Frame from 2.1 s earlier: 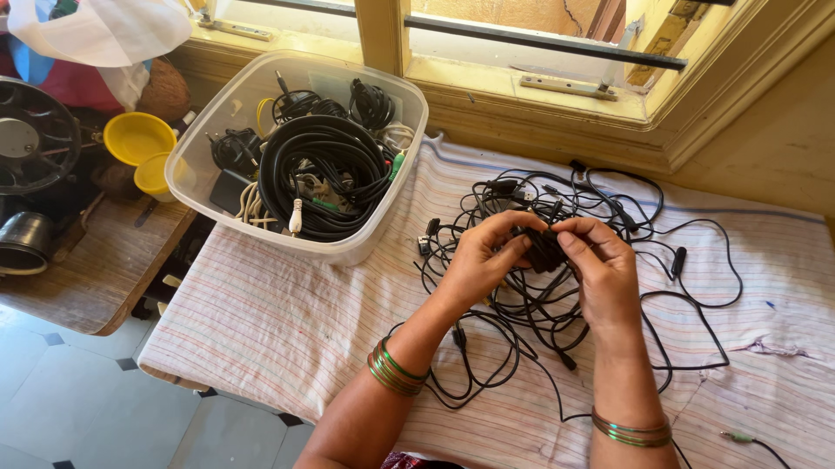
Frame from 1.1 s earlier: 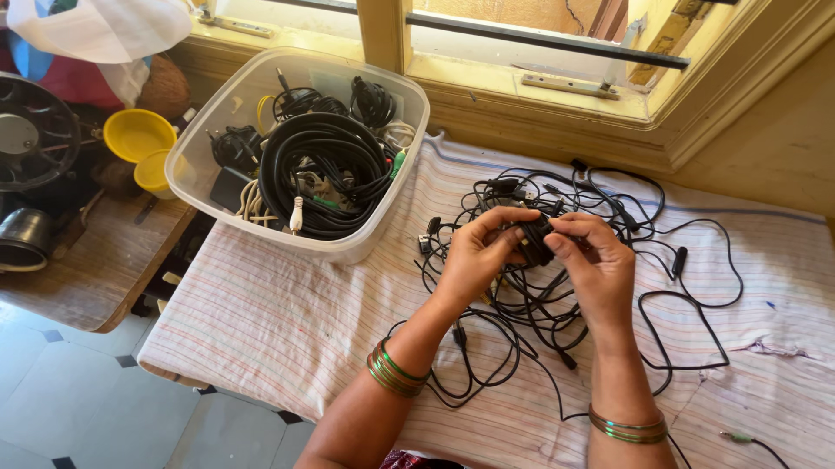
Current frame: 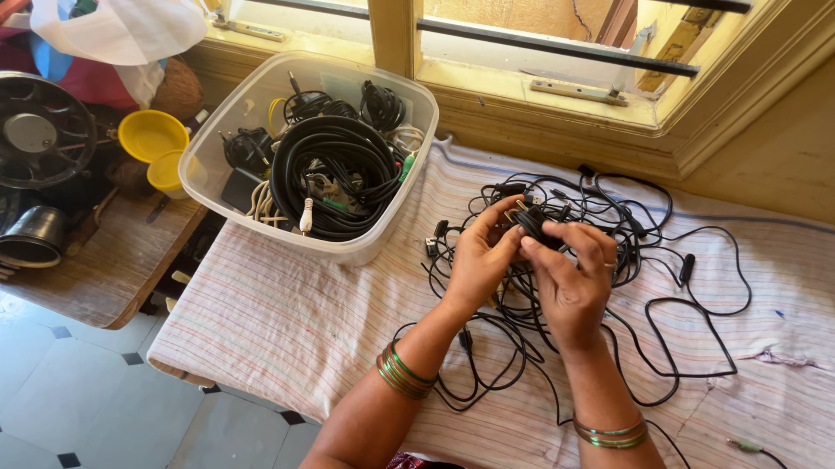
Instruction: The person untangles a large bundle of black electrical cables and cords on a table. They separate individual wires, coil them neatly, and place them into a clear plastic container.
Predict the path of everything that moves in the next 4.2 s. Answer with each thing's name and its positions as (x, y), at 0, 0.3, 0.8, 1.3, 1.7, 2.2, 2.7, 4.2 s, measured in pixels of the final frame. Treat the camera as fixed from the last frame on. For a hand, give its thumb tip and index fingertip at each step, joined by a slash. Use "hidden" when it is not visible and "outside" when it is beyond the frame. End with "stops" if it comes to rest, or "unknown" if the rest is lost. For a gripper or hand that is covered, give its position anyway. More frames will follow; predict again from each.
small coiled black cable bundle: (536, 225) (531, 221) (542, 241) (449, 227) (231, 83) (289, 107) hidden (305, 111)
left hand: (521, 228)/(522, 198) (516, 224)/(516, 192) (521, 242)/(523, 205) (410, 227)/(415, 195) (213, 65)/(173, 51) (261, 88)/(260, 85) (293, 51)/outside (589, 268)/(626, 244)
right hand: (526, 247)/(526, 240) (522, 253)/(525, 247) (521, 256)/(550, 223) (496, 279)/(526, 240) (519, 248)/(533, 229) (525, 243)/(538, 219) (581, 236)/(605, 209) (665, 256)/(665, 244)

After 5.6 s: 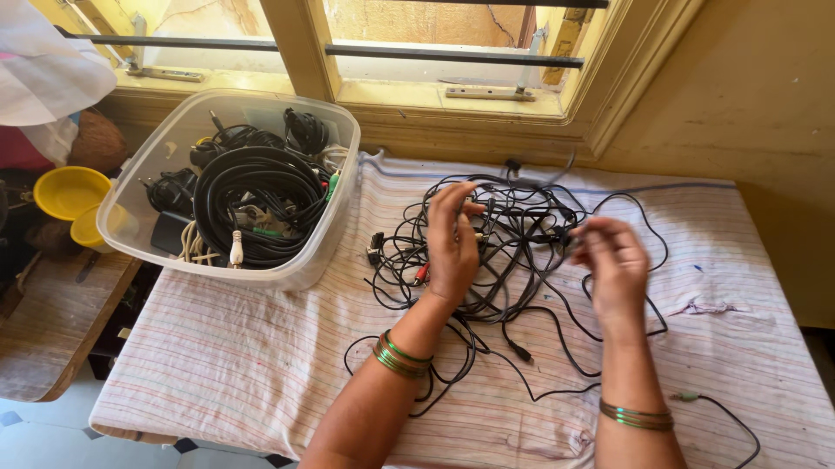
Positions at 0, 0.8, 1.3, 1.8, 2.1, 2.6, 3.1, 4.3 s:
black neckband earphones: hidden (560, 239) (538, 240) (577, 220) (624, 196) (626, 194) (667, 219) (669, 241)
tangled pile of black cables: (480, 245) (464, 243) (455, 243) (453, 246) (464, 245) (475, 248) (465, 241) (456, 252)
left hand: (462, 217)/(466, 184) (526, 257)/(528, 220) (489, 244)/(502, 243) (471, 233)/(489, 207) (436, 221)/(440, 168) (490, 237)/(514, 223) (500, 247)/(504, 236) (423, 220)/(434, 197)
right hand: (586, 233)/(584, 223) (557, 252)/(576, 227) (571, 250)/(572, 234) (619, 237)/(618, 226) (676, 226)/(669, 234) (701, 228)/(698, 227) (784, 259)/(773, 250) (787, 267)/(753, 268)

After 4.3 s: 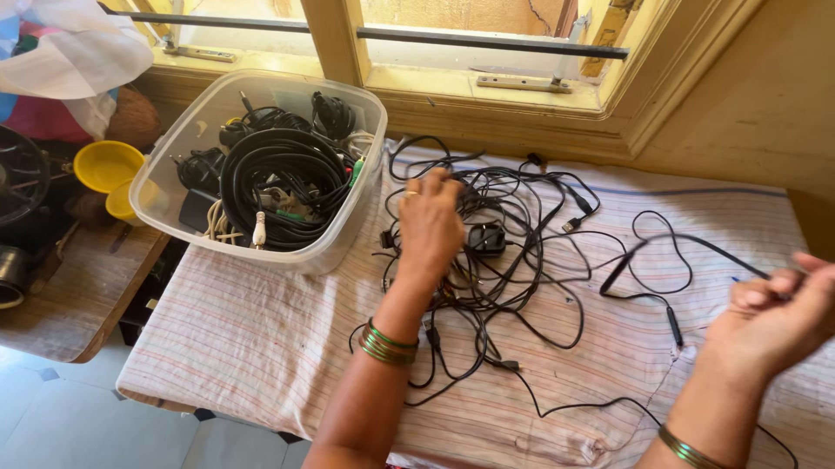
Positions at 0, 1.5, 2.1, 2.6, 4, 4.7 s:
black neckband earphones: (705, 244) (592, 244) (537, 234) (479, 249) (558, 254) (544, 265)
left hand: (445, 211)/(457, 188) (552, 244)/(555, 262) (479, 204)/(513, 186) (472, 178)/(459, 135) (549, 251)/(554, 249) (539, 225)/(536, 255)
right hand: outside/(798, 277) (638, 242)/(633, 226) (599, 253)/(603, 248) (493, 304)/(498, 297) (564, 271)/(579, 265) (573, 255)/(550, 245)

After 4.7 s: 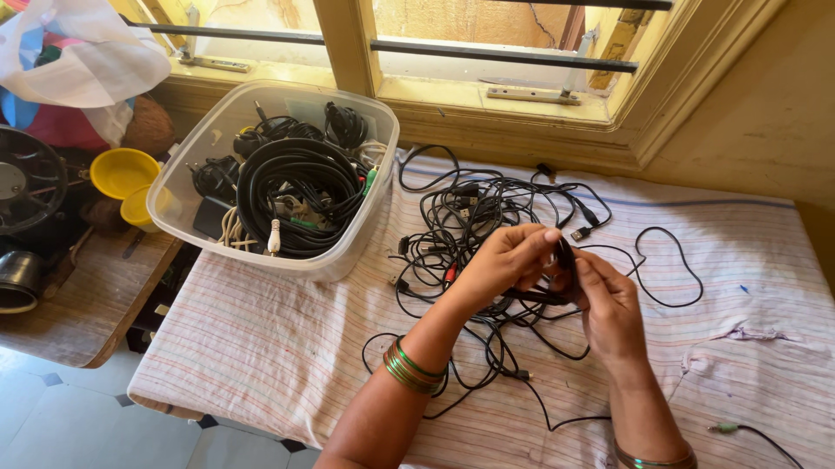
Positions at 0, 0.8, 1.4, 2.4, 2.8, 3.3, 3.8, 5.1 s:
black neckband earphones: (555, 274) (560, 261) (552, 247) (559, 268) (544, 237) (538, 234) (509, 218) (562, 272)
left hand: (550, 233)/(547, 264) (549, 223)/(553, 258) (526, 216)/(544, 242) (552, 230)/(551, 264) (508, 204)/(531, 232) (508, 204)/(534, 220) (467, 192)/(491, 205) (559, 239)/(569, 256)
right hand: (584, 264)/(560, 253) (573, 263)/(560, 249) (568, 261)/(563, 239) (611, 254)/(612, 245) (537, 276)/(563, 224) (554, 266)/(576, 223) (532, 276)/(528, 264) (576, 257)/(568, 252)

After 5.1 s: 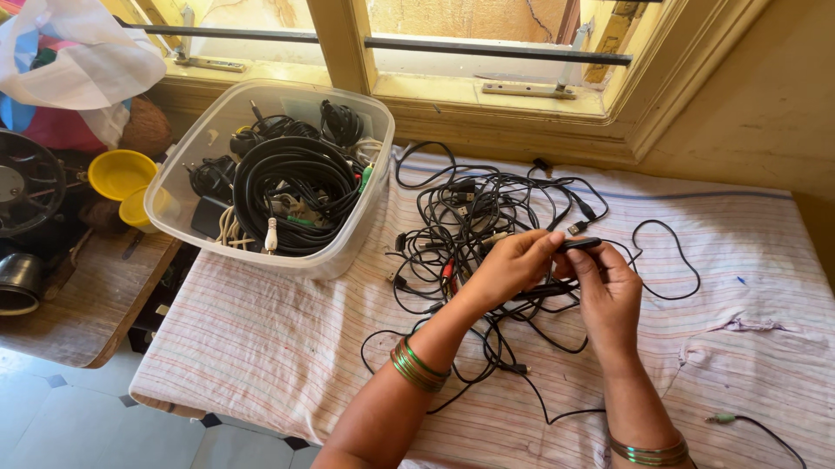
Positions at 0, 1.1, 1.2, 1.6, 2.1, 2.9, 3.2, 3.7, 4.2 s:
black neckband earphones: (558, 267) (561, 267) (562, 261) (543, 250) (543, 254) (553, 260) (552, 263) (551, 261) (560, 264)
left hand: (554, 234)/(565, 251) (573, 273)/(553, 264) (570, 267)/(559, 243) (555, 239)/(549, 240) (539, 219)/(542, 202) (561, 251)/(562, 238) (549, 235)/(559, 228) (547, 230)/(564, 218) (562, 244)/(571, 223)
right hand: (572, 252)/(563, 247) (600, 246)/(585, 248) (600, 245)/(586, 245) (565, 260)/(559, 241) (560, 260)/(558, 248) (578, 252)/(575, 233) (579, 255)/(576, 236) (574, 258)/(579, 229) (586, 250)/(588, 236)

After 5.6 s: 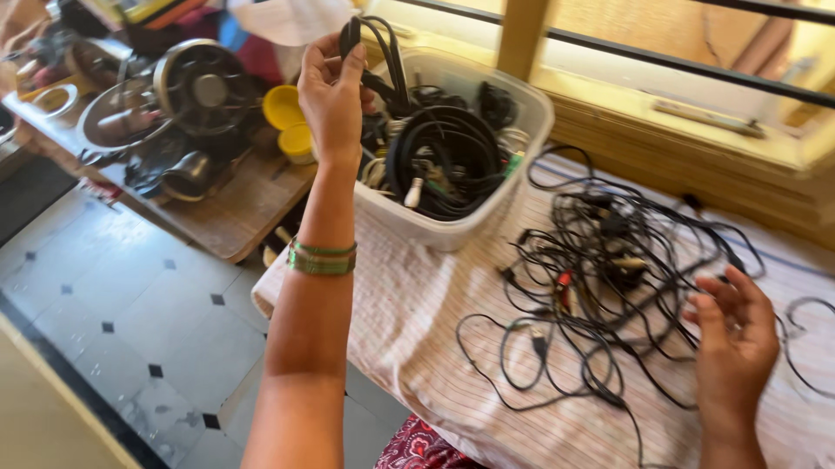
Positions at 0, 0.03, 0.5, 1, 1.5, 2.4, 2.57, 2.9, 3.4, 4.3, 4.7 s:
black neckband earphones: (376, 63) (367, 61) (361, 98) (383, 128) stops
tangled pile of black cables: (603, 258) (603, 258) (603, 258) (603, 258) (603, 258) (600, 282) (598, 282) (595, 282) (600, 259) (599, 269) (599, 267)
left hand: (365, 51)/(356, 43) (354, 48)/(346, 42) (353, 98)/(331, 73) (378, 113)/(352, 96) (663, 265)/(674, 224) (643, 258)/(630, 243) (646, 280)/(641, 250) (636, 276)/(642, 237) (649, 247)/(645, 210) (642, 255)/(641, 224) (642, 260)/(638, 230)
right hand: (704, 298)/(724, 275) (702, 298)/(722, 277) (687, 296)/(697, 283) (698, 296)/(700, 276) (705, 301)/(703, 284) (699, 304)/(696, 286) (692, 305)/(689, 289) (719, 288)/(718, 271) (714, 225)/(726, 217) (726, 216)/(739, 214) (733, 217)/(739, 220)

